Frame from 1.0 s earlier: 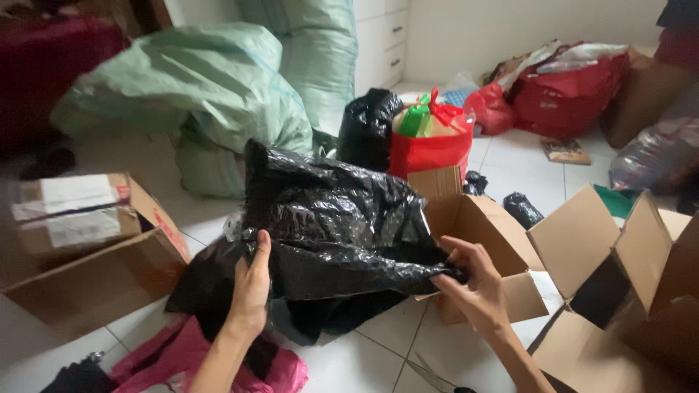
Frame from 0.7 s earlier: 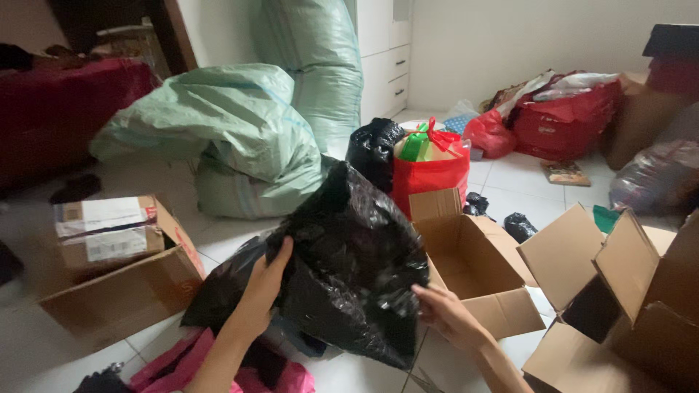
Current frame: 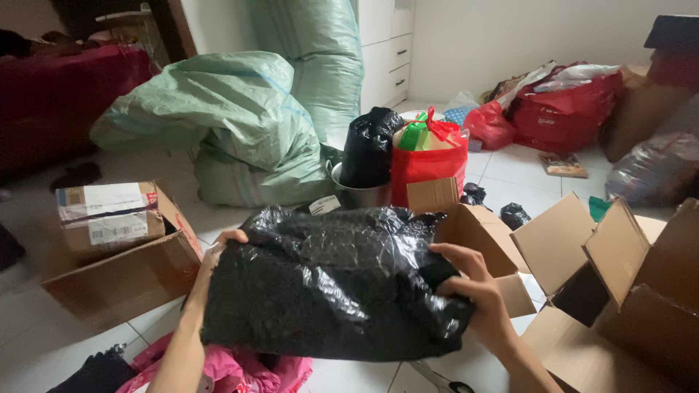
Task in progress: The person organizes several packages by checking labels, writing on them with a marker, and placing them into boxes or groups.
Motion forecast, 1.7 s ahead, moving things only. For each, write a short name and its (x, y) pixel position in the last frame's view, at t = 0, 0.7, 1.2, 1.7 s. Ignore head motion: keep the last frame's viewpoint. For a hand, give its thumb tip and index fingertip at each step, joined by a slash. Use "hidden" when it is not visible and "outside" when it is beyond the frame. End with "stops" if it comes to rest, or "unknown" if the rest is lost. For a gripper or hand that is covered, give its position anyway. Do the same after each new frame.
black plastic-wrapped package: (333, 284) (325, 269) (306, 258) (335, 268)
left hand: (242, 244)/(247, 235) (221, 237)/(220, 242) (234, 233)/(228, 235) (232, 218)/(224, 196)
right hand: (435, 302)/(438, 294) (450, 316)/(437, 299) (419, 265)/(455, 204) (384, 218)/(376, 221)

